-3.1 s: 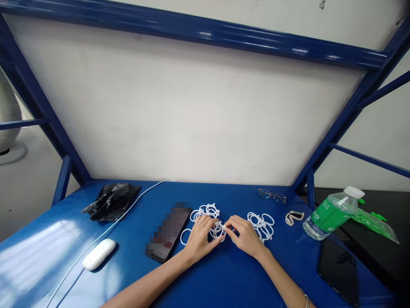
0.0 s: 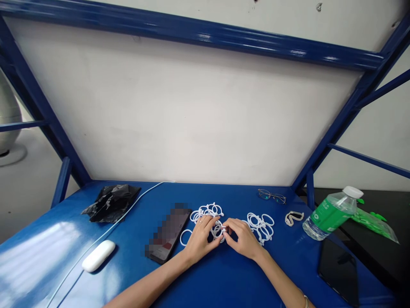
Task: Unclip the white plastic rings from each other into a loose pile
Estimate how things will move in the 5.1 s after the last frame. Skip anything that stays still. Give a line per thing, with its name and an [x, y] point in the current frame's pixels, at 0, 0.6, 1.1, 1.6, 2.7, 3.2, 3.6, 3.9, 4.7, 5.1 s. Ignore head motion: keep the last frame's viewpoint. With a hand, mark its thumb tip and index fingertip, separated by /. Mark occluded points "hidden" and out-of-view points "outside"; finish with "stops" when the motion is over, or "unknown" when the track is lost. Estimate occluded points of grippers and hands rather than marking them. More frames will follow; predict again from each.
white plastic ring: hidden hidden hidden hidden hidden hidden [244, 227] [244, 232] [246, 240] [246, 240]
right hand: [225, 232]/[223, 232] [223, 228]/[223, 234] [223, 229]/[226, 238] [224, 229]/[227, 238] [224, 228]/[226, 236] [241, 216]/[238, 215] [251, 214]/[250, 211] [244, 217]/[241, 215] [237, 219]/[234, 212] [241, 221]/[233, 215]

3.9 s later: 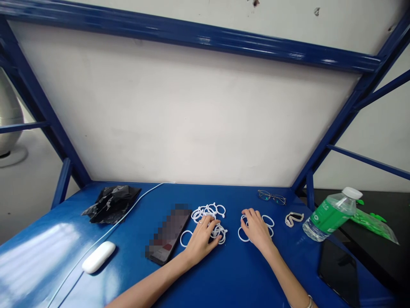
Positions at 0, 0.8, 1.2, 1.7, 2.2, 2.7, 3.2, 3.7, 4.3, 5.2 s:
white plastic ring: hidden [242, 223] [241, 224] [236, 224] [231, 227] [227, 231] [227, 231] [226, 231] [226, 230] [220, 236]
white plastic ring: [244, 234] [246, 241] [246, 241] [246, 241] [246, 241] hidden hidden hidden hidden [235, 228]
left hand: [219, 234]/[222, 223] [219, 235]/[222, 223] [219, 235]/[222, 223] [220, 235]/[222, 224] [220, 234]/[223, 223] [220, 232]/[221, 232] [219, 232]/[219, 238] [218, 232]/[218, 240] [218, 231]/[218, 236] [213, 224]/[213, 227]
right hand: [244, 218]/[241, 216] [237, 220]/[234, 213] [241, 223]/[233, 216] [241, 214]/[235, 213] [234, 218]/[228, 218] [225, 229]/[222, 226] [222, 235]/[220, 229] [221, 236]/[219, 230] [221, 235]/[219, 227] [231, 230]/[228, 219]

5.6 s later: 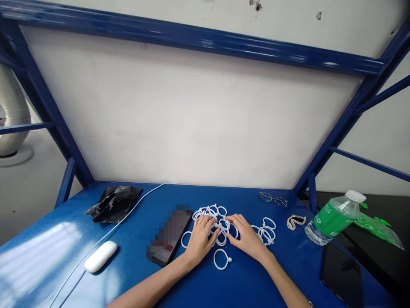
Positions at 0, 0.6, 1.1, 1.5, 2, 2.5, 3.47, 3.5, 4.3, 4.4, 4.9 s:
white plastic ring: [232, 231] [227, 238] [224, 235] [224, 234] [224, 234] [224, 234] [232, 248] stops
white plastic ring: hidden hidden hidden hidden hidden hidden hidden hidden [243, 218] [239, 218] [234, 214]
left hand: [217, 229]/[219, 224] [222, 233]/[222, 233] [217, 231]/[218, 235] [217, 232]/[217, 238] [218, 233]/[217, 239] [218, 233]/[217, 241] [217, 230]/[216, 233] [217, 230]/[216, 233] [215, 229]/[217, 231] [215, 229]/[217, 231] [218, 230]/[219, 224]
right hand: [230, 233]/[224, 222] [227, 244]/[218, 224] [221, 241]/[219, 226] [222, 241]/[218, 228] [222, 241]/[218, 229] [222, 241]/[219, 230] [252, 217]/[250, 210] [254, 216]/[254, 210] [247, 222]/[239, 212] [245, 222]/[238, 213] [242, 217]/[234, 208]

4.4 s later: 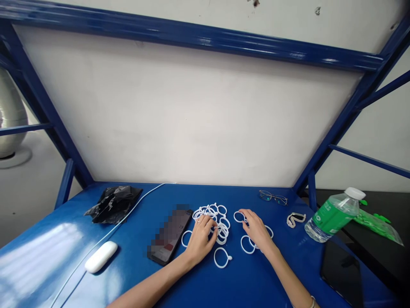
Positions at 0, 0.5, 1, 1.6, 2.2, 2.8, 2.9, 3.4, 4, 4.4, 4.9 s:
white plastic ring: [239, 216] [234, 212] [222, 228] [221, 229] [219, 232] [219, 233] stops
white plastic ring: [248, 244] [248, 244] [248, 244] [248, 244] [248, 244] [248, 244] [248, 244] [248, 244] [248, 244] [247, 245] [237, 231]
left hand: [215, 228]/[217, 229] [218, 229]/[219, 223] [223, 236]/[222, 218] [224, 237]/[220, 224] [227, 242]/[220, 229] [227, 242]/[220, 230] [227, 242]/[220, 230] [225, 241]/[220, 230] [218, 229]/[218, 216] [216, 227]/[215, 214] [216, 227]/[216, 213]
right hand: [246, 221]/[238, 212] [242, 215]/[233, 207] [230, 226]/[221, 221] [228, 226]/[226, 228] [228, 228]/[228, 235] [227, 229]/[229, 237] [227, 229]/[229, 237] [227, 229]/[230, 237] [242, 227]/[232, 223] [249, 237]/[239, 231] [243, 224]/[237, 227]

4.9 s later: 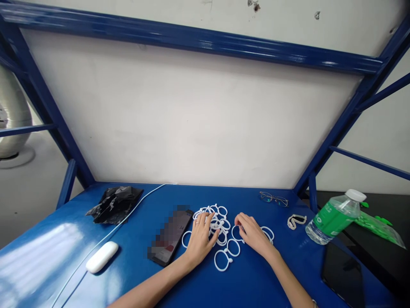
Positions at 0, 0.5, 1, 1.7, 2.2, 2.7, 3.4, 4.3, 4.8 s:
white plastic ring: [238, 233] [228, 233] [222, 230] [221, 231] [221, 233] [221, 234] [220, 232] hidden hidden
white plastic ring: hidden hidden hidden hidden hidden hidden hidden [237, 228] [226, 231]
left hand: [217, 228]/[216, 214] [225, 243]/[228, 235] [222, 234]/[221, 234] [223, 237]/[221, 222] [225, 239]/[220, 227] [226, 242]/[220, 229] [222, 236]/[220, 222] [219, 233]/[225, 223] [226, 242]/[227, 238]
right hand: [243, 226]/[237, 228] [231, 226]/[229, 228] [231, 229]/[228, 224] [230, 226]/[229, 228] [229, 228]/[230, 233] [230, 229]/[232, 237] [234, 225]/[231, 226] [241, 223]/[233, 219] [229, 226]/[226, 226]

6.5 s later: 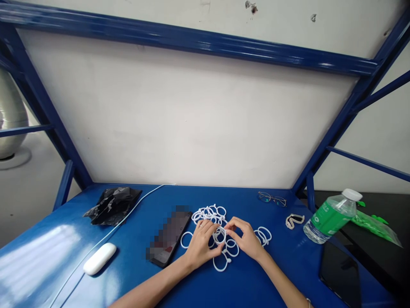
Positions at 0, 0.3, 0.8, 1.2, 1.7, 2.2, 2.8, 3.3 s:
white plastic ring: hidden [253, 242] [253, 240] [248, 237] [227, 232] [225, 234] [222, 233] [220, 235]
left hand: [221, 240]/[222, 228] [217, 232]/[218, 217] [214, 229]/[215, 214] [214, 229]/[219, 218] [219, 237]/[230, 233] [221, 240]/[226, 241] [218, 232]/[219, 234] [225, 243]/[221, 222]
right hand: [226, 228]/[225, 231] [248, 219]/[243, 219] [257, 230]/[248, 228] [247, 214]/[242, 218] [230, 229]/[222, 230] [229, 230]/[220, 231] [226, 231]/[227, 225] [228, 230]/[225, 231]

